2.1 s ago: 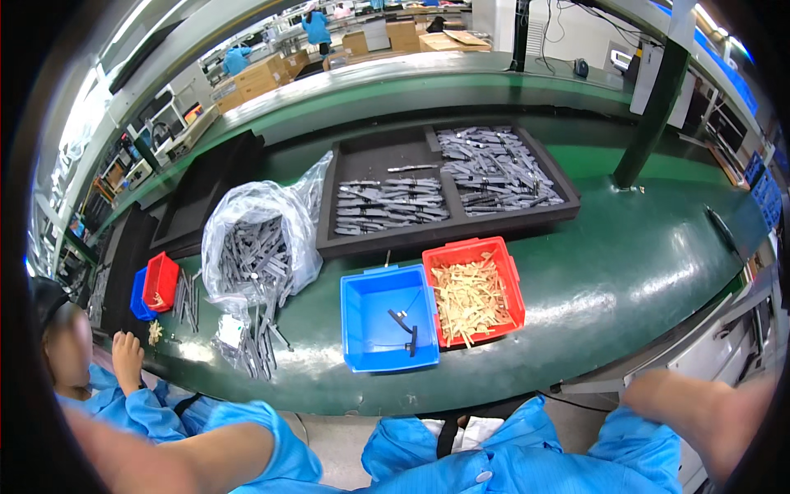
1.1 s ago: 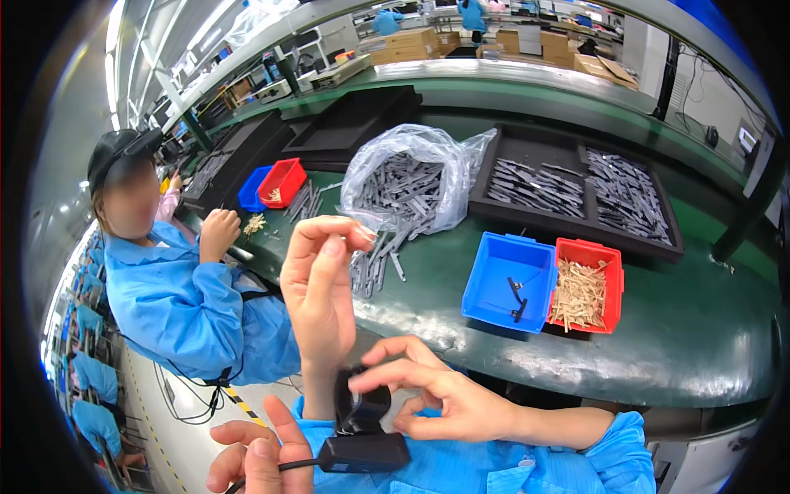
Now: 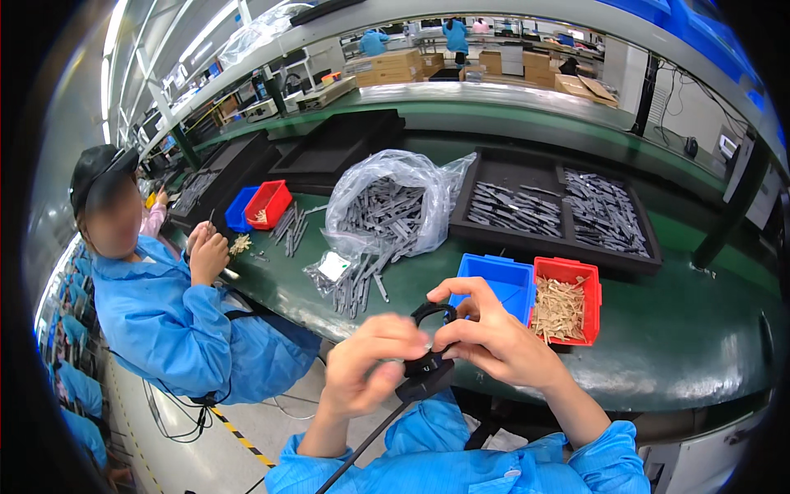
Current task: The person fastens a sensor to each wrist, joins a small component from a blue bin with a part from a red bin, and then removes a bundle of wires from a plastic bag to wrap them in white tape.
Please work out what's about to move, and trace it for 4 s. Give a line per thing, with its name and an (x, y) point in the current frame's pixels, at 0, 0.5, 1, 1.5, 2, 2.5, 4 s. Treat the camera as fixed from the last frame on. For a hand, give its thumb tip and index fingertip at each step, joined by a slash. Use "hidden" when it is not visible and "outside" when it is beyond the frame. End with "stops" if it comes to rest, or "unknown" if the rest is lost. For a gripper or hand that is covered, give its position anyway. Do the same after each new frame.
black wrist sensor with strap: (426, 368) (438, 324) (399, 307) (396, 321) (360, 315) (359, 272) (358, 304)
left hand: (391, 355)/(402, 342) (420, 349)/(420, 333) (415, 344)/(421, 308) (429, 348)/(428, 316) (398, 337)/(385, 294) (438, 296)/(413, 225) (421, 205)/(444, 192)
right hand: (450, 351)/(442, 342) (471, 283)/(450, 272) (426, 341)/(433, 314) (420, 362)/(423, 339) (401, 361)/(404, 344) (407, 343)/(417, 325) (410, 347)/(417, 333)

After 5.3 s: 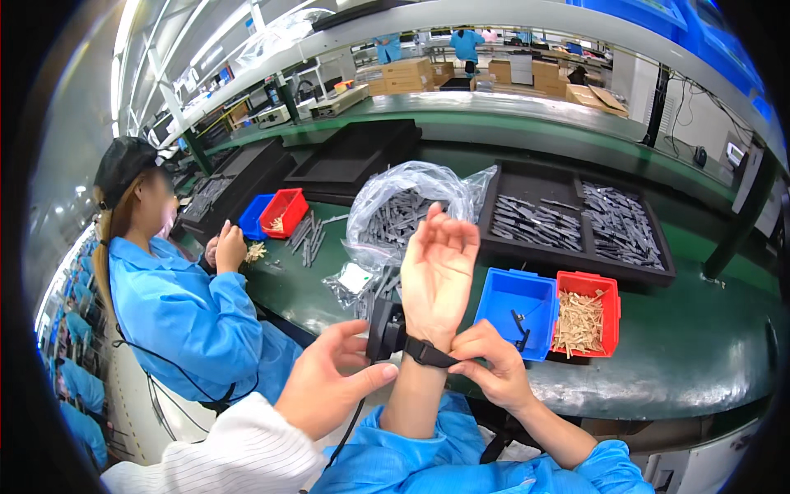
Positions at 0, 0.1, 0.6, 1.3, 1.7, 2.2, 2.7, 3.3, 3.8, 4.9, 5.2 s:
black wrist sensor with strap: (390, 333) (395, 338) (394, 349) (411, 376) (402, 379) (411, 379) (414, 376) (417, 386) (428, 386) (465, 404) (444, 399)
left hand: (402, 267)/(419, 261) (407, 243)/(425, 238) (411, 244)/(422, 237) (360, 237)/(363, 225) (378, 244)/(382, 232) (378, 259)/(389, 253) (431, 259)/(443, 263) (483, 290)/(488, 287) (455, 260)/(469, 260) (514, 303)/(525, 301) (514, 328)/(514, 323)
right hand: (465, 364)/(468, 353) (453, 372)/(456, 362) (426, 374)/(434, 358) (483, 381)/(482, 372) (424, 386)/(411, 346) (413, 375)/(405, 364) (411, 372)/(415, 369) (413, 384)/(417, 379) (430, 394)/(426, 368) (441, 420)/(443, 384) (485, 438)/(479, 410)

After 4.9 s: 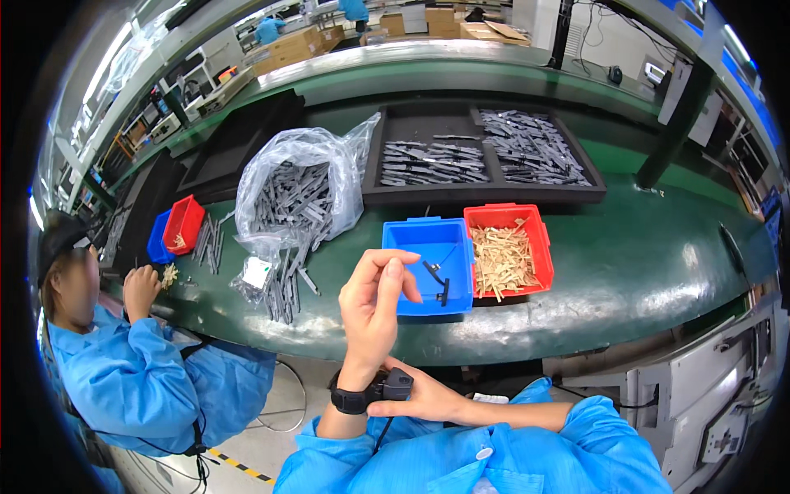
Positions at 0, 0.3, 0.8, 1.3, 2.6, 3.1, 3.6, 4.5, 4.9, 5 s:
black wrist sensor with strap: (385, 388) (365, 386) (391, 357) (386, 361) (445, 423) (474, 428) (474, 418) (470, 440) stops
black wrist sensor with strap: hidden hidden (708, 407) (708, 407) (617, 302) (604, 304) (601, 329) (630, 355) (627, 389) (626, 390)
left hand: (398, 265)/(412, 260) (418, 287)/(415, 282) (431, 275)/(418, 259) (427, 283)/(417, 261) (564, 369)/(567, 324) (585, 351)/(579, 335) (581, 357)/(589, 334) (567, 417)/(570, 404) (566, 414)/(574, 403) (568, 404)/(577, 389)
right hand: (371, 408)/(365, 366) (429, 411)/(415, 381) (474, 378)/(462, 360) (471, 383)/(458, 367) (702, 307)/(682, 298) (672, 338)/(661, 326) (597, 362)/(591, 348) (612, 356)/(635, 288) (636, 277)/(630, 252) (631, 267)/(613, 254)

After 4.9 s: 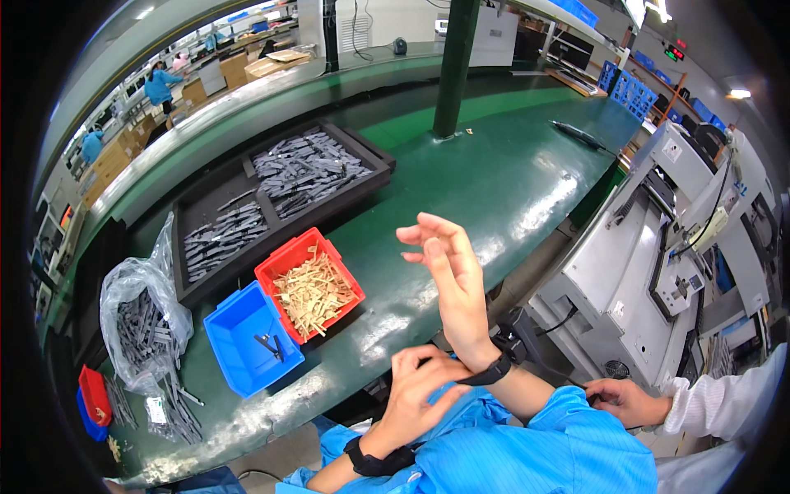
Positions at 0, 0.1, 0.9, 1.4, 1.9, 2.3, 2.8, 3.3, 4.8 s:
black wrist sensor with strap: (385, 462) (386, 460) (390, 458) (362, 469) (317, 457) (335, 430) (328, 419) (299, 435) (363, 449)
black wrist sensor with strap: (509, 342) (510, 342) (469, 333) (442, 343) (439, 361) (436, 374) (478, 363) (447, 412) (487, 370)
left hand: (467, 392)/(465, 380) (463, 382)/(460, 366) (464, 366)/(439, 349) (433, 369)/(432, 346) (421, 383)/(437, 363) (441, 354)/(436, 342) (443, 322)/(437, 321) (396, 349)/(448, 311) (405, 346)/(404, 337)
right hand: (432, 243)/(421, 220) (429, 234)/(408, 229) (389, 240)/(376, 248) (345, 254)/(343, 258) (314, 306)/(323, 305) (310, 344)/(322, 334) (361, 388)/(337, 371) (328, 449)/(321, 460) (339, 301)/(354, 284)

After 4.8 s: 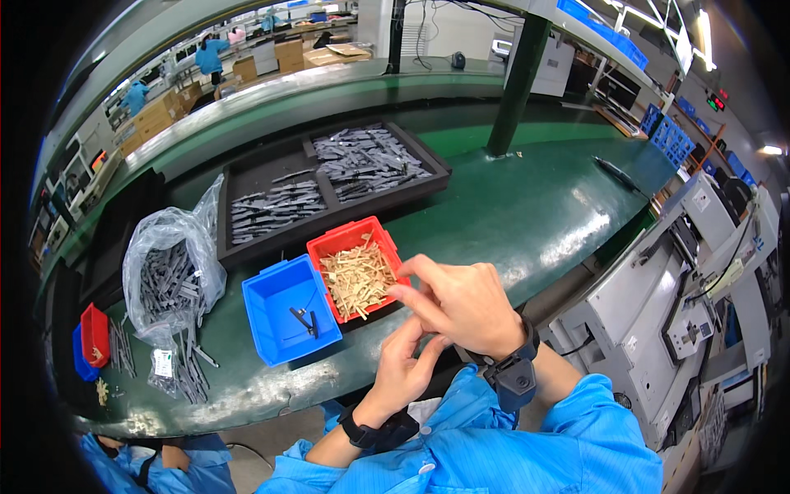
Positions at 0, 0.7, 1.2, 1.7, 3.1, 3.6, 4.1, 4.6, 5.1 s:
black wrist sensor with strap: (385, 432) (374, 448) (388, 444) (389, 434) (413, 422) (373, 435) (376, 440) (373, 436) (387, 432)
black wrist sensor with strap: (513, 374) (532, 301) (471, 331) (481, 329) (454, 313) (469, 343) (499, 414) (438, 414) (452, 359)
left hand: (446, 338)/(447, 330) (429, 368)/(424, 360) (427, 323)/(431, 314) (444, 330)/(445, 322) (464, 319)/(440, 294) (433, 343)/(439, 318) (461, 366)/(461, 354) (439, 373)/(446, 356) (438, 334)/(445, 327)
right hand: (404, 282)/(416, 271) (436, 218)/(449, 220) (367, 256)/(379, 248) (340, 275)/(332, 281) (390, 205)/(379, 220) (411, 196)/(392, 218) (590, 247)/(572, 318) (315, 399)/(317, 422) (410, 206)/(383, 236)

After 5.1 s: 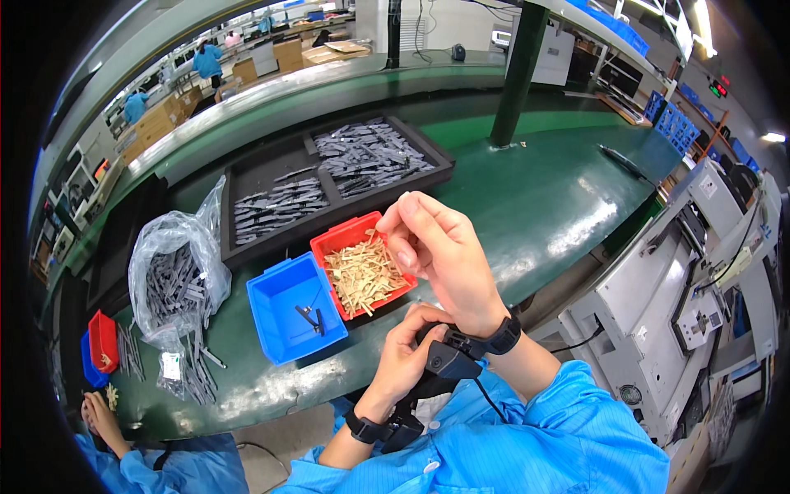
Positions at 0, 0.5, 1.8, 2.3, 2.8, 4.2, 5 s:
black wrist sensor with strap: (395, 430) (395, 432) (363, 446) (395, 435) (396, 437) (392, 435) (411, 433)
black wrist sensor with strap: (458, 354) (456, 363) (471, 418) (492, 425) (493, 393) (468, 297) (457, 305)
left hand: (445, 329)/(451, 322) (447, 329)/(456, 315) (468, 396)/(469, 374) (439, 358)/(438, 339) (450, 308)/(449, 292) (414, 309)/(441, 293) (476, 315)/(464, 287)
right hand: (410, 199)/(384, 231) (369, 253)/(364, 261) outside (452, 375)/(399, 263) (502, 187)/(425, 144) (453, 149)/(435, 159) (431, 184)/(418, 188)

